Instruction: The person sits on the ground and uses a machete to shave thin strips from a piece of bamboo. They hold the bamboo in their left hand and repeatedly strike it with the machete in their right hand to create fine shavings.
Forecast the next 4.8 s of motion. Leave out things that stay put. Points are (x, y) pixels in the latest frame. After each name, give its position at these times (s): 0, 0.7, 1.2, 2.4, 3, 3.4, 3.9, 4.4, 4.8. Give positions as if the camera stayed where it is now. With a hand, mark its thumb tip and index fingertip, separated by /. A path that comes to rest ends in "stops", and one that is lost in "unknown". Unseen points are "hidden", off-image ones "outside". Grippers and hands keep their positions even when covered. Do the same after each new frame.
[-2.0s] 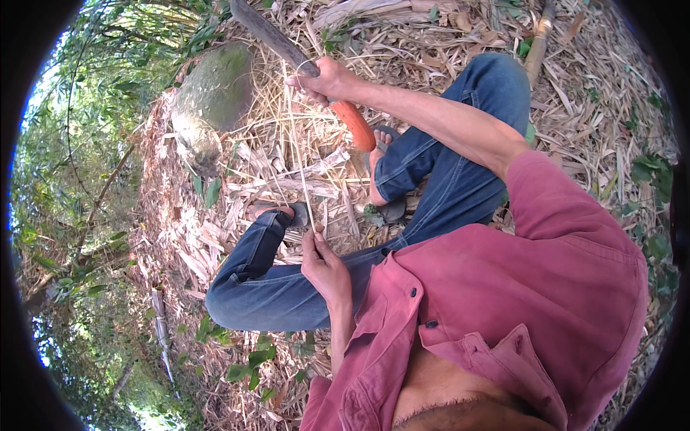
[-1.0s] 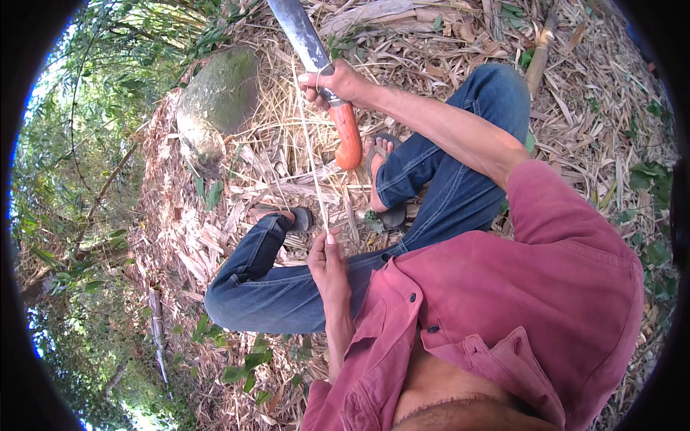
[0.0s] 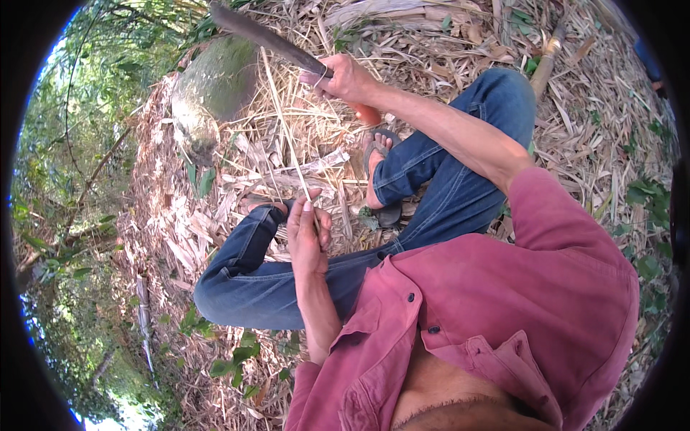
machete with orange handle: (302, 61) (293, 108) (290, 121) (323, 89) (315, 102) (304, 58) (334, 19) (271, 115) (285, 139)
thin pale bamboo strip: (286, 129) (257, 152) (295, 139) (304, 116) (315, 123) (257, 185) (192, 172) (256, 144) (268, 153)
left hand: (308, 201)/(318, 191) (261, 171)/(256, 157) (300, 139)/(294, 139) (300, 123)/(311, 125) (312, 130)/(310, 135) (255, 196)/(253, 197) (183, 176)/(186, 171) (263, 145)/(269, 148) (265, 145)/(269, 150)
right hand: (302, 80)/(312, 84) (308, 123)/(311, 110) (311, 131)/(319, 120) (313, 114)/(320, 106) (324, 123)/(341, 106) (311, 79)/(323, 80) (299, 5)/(305, 20) (288, 130)/(294, 120) (296, 145)/(305, 135)

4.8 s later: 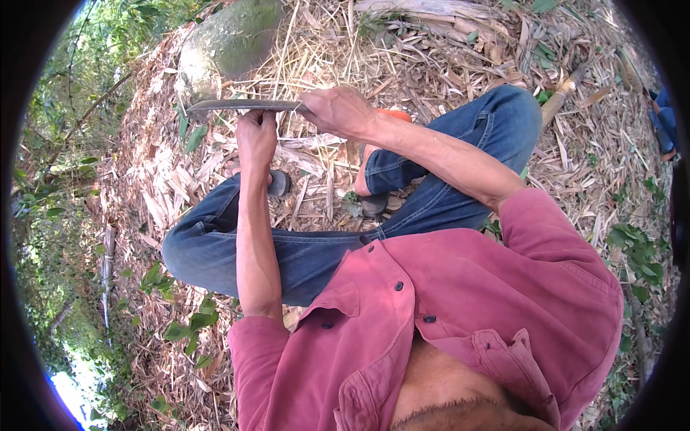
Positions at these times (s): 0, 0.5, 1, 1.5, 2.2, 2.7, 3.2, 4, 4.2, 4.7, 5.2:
machete with orange handle: (291, 106) (303, 112) (293, 90) (306, 86) (371, 64) (392, 38) (368, 41) (395, 87) (391, 79) (386, 83) (392, 88)
thin pale bamboo strip: (270, 116) (271, 125) (255, 165) (258, 117) hidden hidden hidden hidden hidden hidden hidden
left hand: (269, 108)/(271, 115) (279, 116)/(284, 122) (277, 138)/(279, 140) (253, 114)/(266, 111) (304, 167)/(301, 166) (90, 78)/(105, 75) (37, 159)/(46, 141) (239, 142)/(230, 148) (267, 129)/(248, 133) (264, 127)/(256, 130) (233, 170)/(227, 172)
right hand: (301, 114)/(311, 106) (316, 113)/(320, 109) (311, 105)/(326, 103) (310, 104)/(328, 108) (342, 54)/(343, 63) outside outside/(327, 30) (372, 85)/(368, 89) (374, 89)/(371, 88) (368, 92)/(366, 90) (375, 97)/(371, 93)

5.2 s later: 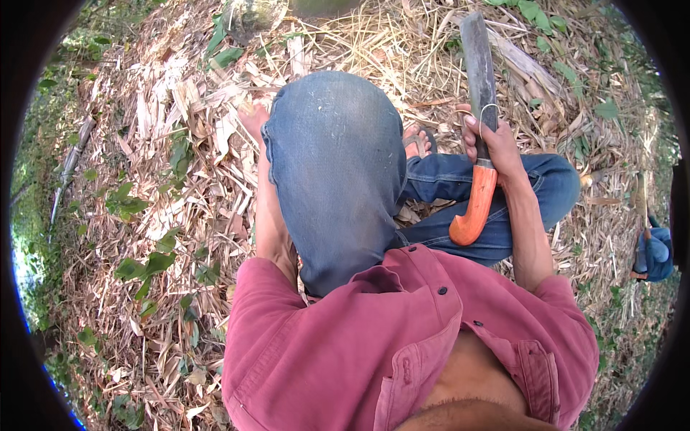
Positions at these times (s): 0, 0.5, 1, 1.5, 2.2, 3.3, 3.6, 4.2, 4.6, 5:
machete with orange handle: (485, 121) (483, 134) (484, 155) (462, 128) (478, 143) (482, 155) (462, 81) (415, 62) (410, 65) (395, 68)
flat bamboo slat: (369, 119) (369, 119) (369, 119) (364, 113) (415, 15) (458, 95) (448, 101) (440, 99) (434, 99) (451, 117)
left hand: (257, 105)/(250, 103) (267, 158)/(262, 154) (319, 98)/(322, 91) (330, 92)/(326, 89) (318, 3)/(312, 4) (386, 51)/(380, 40) (386, 63)/(380, 53) (394, 72)/(388, 61) (394, 74)/(387, 63) outside
right hand: (469, 119)/(460, 111) (473, 129)/(457, 118) (481, 164)/(455, 146) (458, 143)/(436, 135) (473, 154)/(451, 140) (472, 169)/(456, 160) (460, 106)/(453, 112) (418, 88)/(422, 95) (410, 86)/(415, 97) (397, 96)/(402, 106)

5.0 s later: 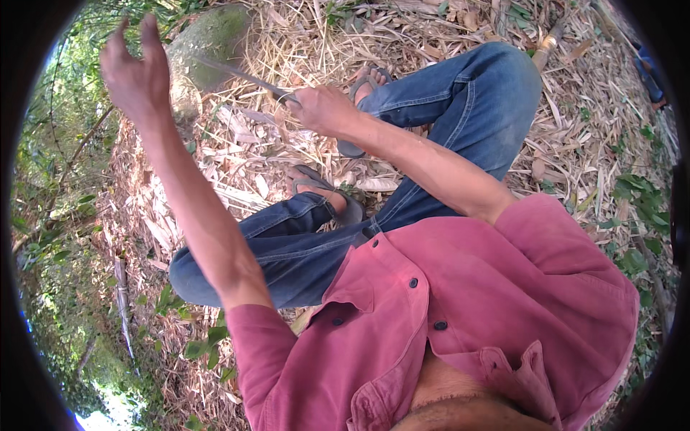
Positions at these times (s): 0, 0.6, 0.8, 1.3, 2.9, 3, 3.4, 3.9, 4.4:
machete with orange handle: (275, 91) (286, 104) (298, 118) (297, 114) (301, 121) (301, 122) (307, 125) (301, 123) (324, 127)
flat bamboo slat: (284, 113) (279, 105) (276, 115) (270, 107) (274, 119) (274, 120) (271, 123) (272, 117) (274, 114)
left hand: (162, 17)/(127, 21) (257, 24)/(243, 6) (270, 72)/(259, 61) (266, 113)/(263, 103) (265, 117)/(263, 116) (268, 116)/(266, 114) (261, 120)/(258, 120) (265, 114)/(261, 116) (259, 109)/(257, 110)
right hand: (291, 109)/(307, 111) (303, 116)/(317, 118) (313, 136)/(322, 136) (312, 126)/(320, 127) (310, 134)/(326, 137) (309, 134)/(325, 137) (319, 136)/(333, 139) (326, 144)/(335, 144) (333, 138)/(343, 137)

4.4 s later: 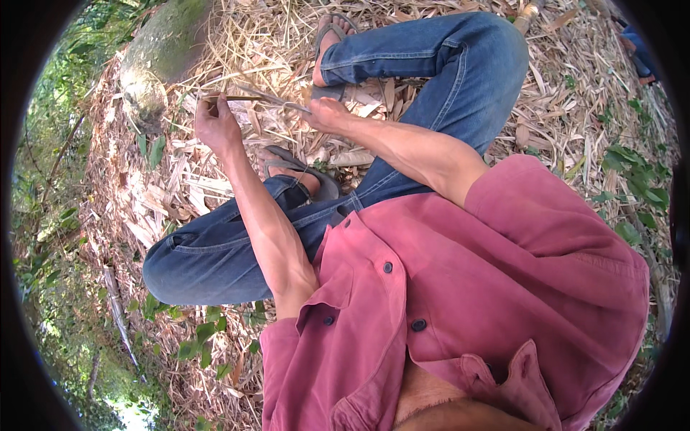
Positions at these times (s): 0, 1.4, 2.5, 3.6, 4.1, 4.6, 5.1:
machete with orange handle: (291, 106) (241, 76) (234, 81) (254, 100) (250, 106) (263, 109) (265, 107)
flat bamboo slat: (235, 98) (237, 99) (194, 100) (201, 92) (230, 104) (232, 110) (223, 119)
left hand: (218, 95)/(217, 96) (231, 91)/(225, 88) (186, 92)/(171, 92) (194, 104)/(201, 89) (232, 100)/(229, 100) (236, 106)/(235, 107) (209, 119)/(209, 120)
right hand: (301, 116)/(312, 114) (254, 89)/(273, 94) (251, 94)/(267, 93) (268, 108)/(280, 106) (263, 116)/(274, 115) (281, 118)/(287, 117) (279, 119)/(289, 118)

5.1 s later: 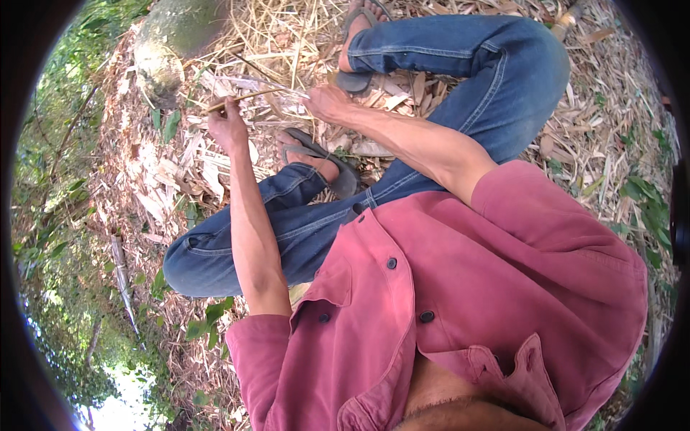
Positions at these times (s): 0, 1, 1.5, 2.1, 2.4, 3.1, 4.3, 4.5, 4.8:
machete with orange handle: (289, 88) (305, 96) (284, 48) (298, 26) (302, 0) (218, 75) (216, 79) (217, 53) (229, 53)
flat bamboo slat: (244, 98) (221, 108) (212, 110) (245, 90) (220, 64) (195, 74) (202, 112) (198, 117) (204, 109)
left hand: (229, 98)/(228, 99) (197, 110)/(203, 109) (169, 135)/(174, 128) (227, 125)/(216, 112) (211, 119)/(209, 117) (201, 92)/(208, 94) (207, 120)/(224, 119) (203, 123)/(219, 121) (210, 119)/(226, 122)
right hand: (303, 102)/(313, 101) (322, 108)/(333, 105) (280, 66)/(295, 68) (283, 41)/(286, 41) (287, 10)/(284, 12) (252, 55)/(251, 49) (240, 53)/(237, 46) (240, 25)/(244, 24) (256, 27)/(262, 23)

